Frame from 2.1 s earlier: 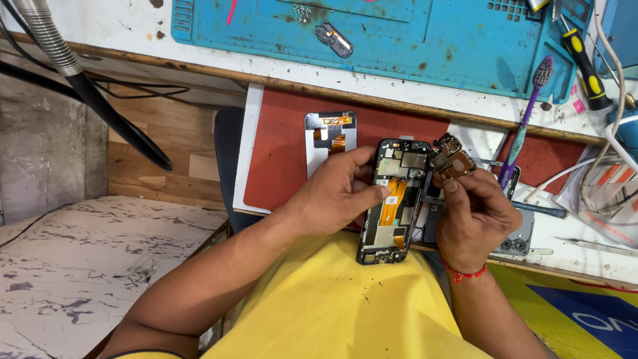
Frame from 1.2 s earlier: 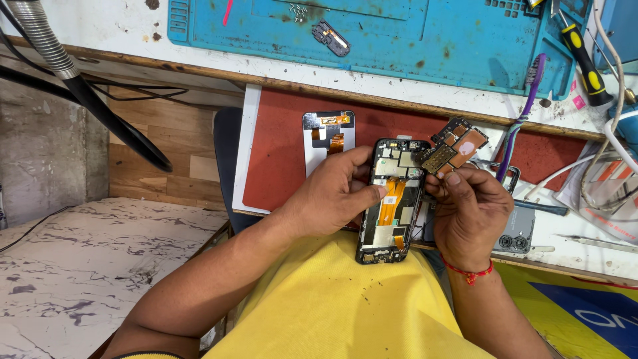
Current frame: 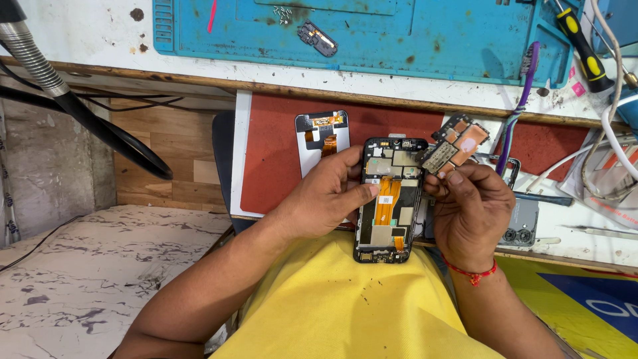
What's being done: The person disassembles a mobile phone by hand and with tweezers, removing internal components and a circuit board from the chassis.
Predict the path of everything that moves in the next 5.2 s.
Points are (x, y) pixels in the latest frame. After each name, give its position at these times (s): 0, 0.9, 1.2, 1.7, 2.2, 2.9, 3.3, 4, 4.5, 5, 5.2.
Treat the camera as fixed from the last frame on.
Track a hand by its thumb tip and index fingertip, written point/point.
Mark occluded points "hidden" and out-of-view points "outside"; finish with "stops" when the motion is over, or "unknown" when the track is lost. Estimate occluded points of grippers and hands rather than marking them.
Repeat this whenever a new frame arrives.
black phone chassis: (389, 200) (390, 201) (389, 201) (388, 196) (379, 183) (388, 187) (390, 186) (397, 180) (395, 180) (389, 182) (388, 187)
phone circuit board: (452, 147) (443, 149) (448, 154) (403, 186) (379, 194) (404, 179) (403, 191) (410, 195) (406, 196) (408, 187) (403, 183)
left hand: (377, 188)/(388, 164) (379, 193)/(389, 162) (379, 190)/(389, 163) (377, 182)/(389, 155) (364, 177)/(369, 155) (371, 177)/(377, 171) (380, 193)/(386, 177) (380, 202)/(398, 185) (382, 203)/(400, 188) (378, 191)/(388, 178) (380, 188)/(384, 179)
right hand: (458, 176)/(456, 174) (455, 176)/(449, 176) (454, 183)/(453, 181) (423, 192)/(433, 201) (397, 204)/(414, 205) (419, 195)/(435, 196) (411, 199)/(427, 205) (419, 206)/(429, 201) (411, 214)/(423, 198) (427, 195)/(431, 173) (441, 159)/(431, 147)

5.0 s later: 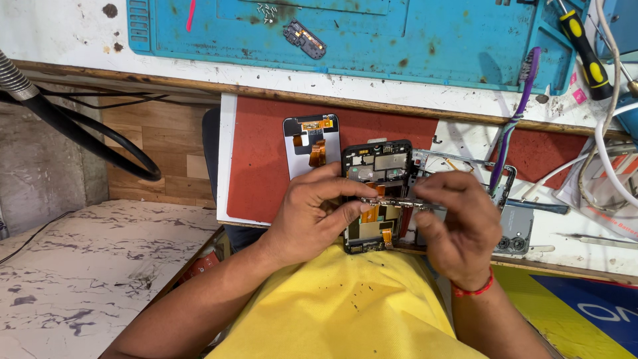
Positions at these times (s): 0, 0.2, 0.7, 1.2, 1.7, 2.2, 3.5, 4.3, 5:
black phone chassis: (375, 196) (375, 202) (336, 178) (306, 150) (326, 168) (314, 155) (318, 158) (302, 124) (239, 113)
phone circuit board: (395, 203) (389, 198) (334, 164) (295, 127) (326, 150) (311, 136) (313, 139) (293, 94) (220, 67)
metal tweezers: (451, 181) (451, 181) (451, 181) (451, 181) (451, 181) (452, 184) (526, 184) (501, 230) (447, 211)
left hand: (364, 205)/(374, 192) (366, 203)/(370, 193) (316, 176)/(320, 160) (278, 146)/(281, 131) (311, 161)/(313, 141) (295, 151)/(296, 131) (297, 153)/(299, 133) (277, 114)/(279, 102) (204, 98)/(209, 72)
right hand: (413, 213)/(418, 190) (428, 175)/(418, 161) (517, 165)/(513, 162) (490, 169)/(495, 157) (501, 177)/(502, 163) (471, 194)/(477, 177) (556, 176)/(555, 174) (503, 230)/(490, 216) (455, 216)/(448, 202)

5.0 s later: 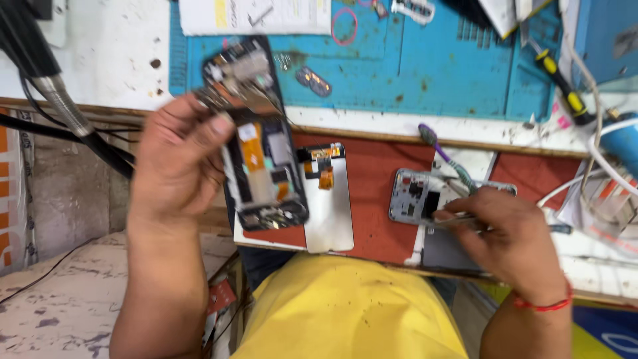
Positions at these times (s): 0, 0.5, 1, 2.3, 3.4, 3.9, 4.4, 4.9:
black phone chassis: (255, 135) (354, 195) (369, 203) (374, 211) hidden (368, 204) (371, 215) (409, 224)
phone circuit board: (239, 98) (363, 179) (388, 207) (392, 222) (387, 228) (406, 180) (389, 186) hidden
metal tweezers: (454, 221) hidden hidden (456, 274) (423, 273) (456, 259) (498, 242) (552, 219)
left hand: (226, 123)/(230, 102) (346, 192)/(349, 179) (357, 209)/(364, 186) (357, 208)/(344, 187) (369, 176)/(399, 135) (363, 189)/(363, 173) (364, 212)/(368, 190) (408, 243)/(418, 222)
right hand: (457, 225)/(449, 211) (393, 204)/(403, 179) (415, 217)/(411, 201) (421, 227)/(421, 227) (404, 236)/(407, 232) (434, 195)/(434, 185) (421, 197)/(420, 185) (483, 231)/(483, 200)

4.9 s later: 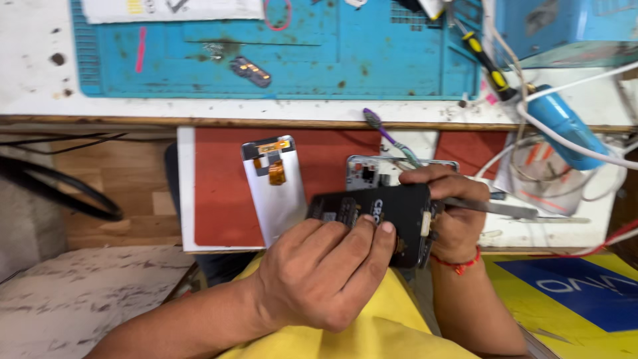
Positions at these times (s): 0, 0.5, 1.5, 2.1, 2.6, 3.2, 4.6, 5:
black phone chassis: (371, 224) (365, 213) (355, 225) (354, 226) (360, 228) (360, 230) (400, 207) (396, 215)
metal tweezers: (493, 207) (479, 187) (452, 191) (450, 187) (448, 195) (432, 186) (446, 200) hidden
left hand: (372, 244)/(379, 224) (388, 224)/(389, 213) (350, 218)/(353, 206) (350, 215)/(354, 206) (352, 213)/(346, 218) (369, 214)/(352, 216) (388, 226)/(375, 167) (375, 178)/(366, 144)
right hand: (437, 222)/(434, 193) (432, 199)/(430, 188) (397, 200)/(401, 192) (393, 197)/(399, 193) (395, 202)/(396, 185) (388, 192)/(388, 189) (408, 215)/(401, 164) (438, 209)/(381, 173)

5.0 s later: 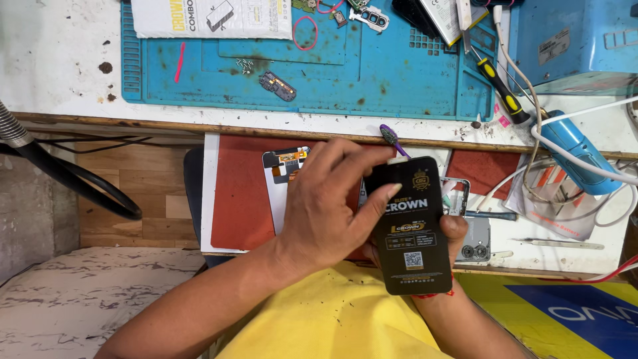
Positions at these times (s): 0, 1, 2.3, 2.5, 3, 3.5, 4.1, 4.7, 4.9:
black phone chassis: (409, 225) (402, 252) (407, 255) (410, 256) (400, 258) (379, 253) (356, 184) (355, 184) (352, 175)
phone circuit board: hidden hidden hidden hidden hidden hidden (357, 159) (341, 149) (334, 142)
metal tweezers: hidden hidden hidden hidden hidden (423, 215) (363, 209) (440, 212) (464, 213)
left hand: (393, 188)/(385, 155) (386, 237)/(396, 228) (382, 260)/(396, 259) (389, 269)/(396, 268) (393, 229)/(383, 219) (368, 205)/(365, 185) (342, 178)/(347, 165) (337, 159)/(350, 144) (331, 151)/(345, 134)
right hand: (450, 221)/(395, 185) (446, 245)/(394, 216) (431, 255)/(383, 218) (431, 255)/(381, 216) (431, 262)/(373, 220) (421, 259)/(352, 211) (343, 211)/(368, 161) (410, 226)/(406, 201) (412, 223)/(413, 196)

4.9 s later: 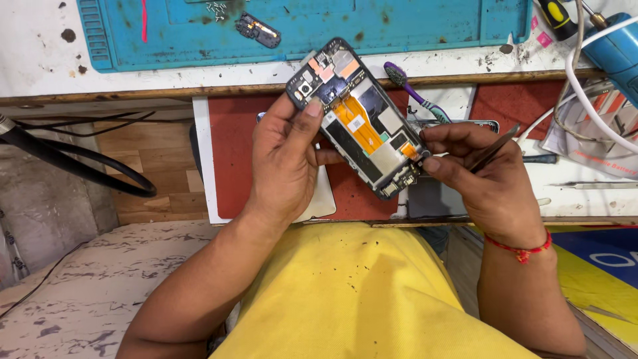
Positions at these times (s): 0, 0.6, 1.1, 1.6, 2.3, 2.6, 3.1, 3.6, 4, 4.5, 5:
black phone chassis: (357, 120) (356, 112) (353, 136) (304, 9) (299, 28) (297, 36) (294, 49) stops
phone circuit board: (326, 78) (295, 104) (302, 181) (261, 71) (267, 58) (270, 52) (274, 41) stops
silver-backed display panel: (319, 196) (319, 196) (319, 196) (319, 196) (319, 196) (319, 196) (283, 160) (287, 167) (283, 197) (280, 188) (272, 212)
purple and green toothbrush: (425, 103) (425, 103) (425, 103) (425, 103) (463, 88) (514, 110) (516, 203) (510, 207) (568, 219) (579, 220) (578, 219)
metal tweezers: (493, 150) (493, 137) (520, 125) (462, 126) (476, 105) (533, 120) (476, 166) (469, 167) (525, 173) (540, 178) (533, 181)
silver phone midframe: (451, 130) (451, 130) (451, 130) (451, 130) (439, 132) (474, 136) (462, 138) (470, 132) (505, 127) (507, 136) (507, 138)
left hand: (318, 85)/(336, 63) (330, 126)/(323, 99) (308, 163)/(333, 140) (284, 34)/outside unknown
right hand: (431, 167)/(430, 136) (420, 146)/(434, 107) (461, 111)/(471, 89) (447, 145)/(449, 127) (469, 111)/(474, 100) (511, 132)/(523, 117) (492, 175)/(489, 163) (490, 173)/(484, 165) (526, 178)/(528, 173) (542, 188)/(540, 168) (540, 185)/(536, 168)

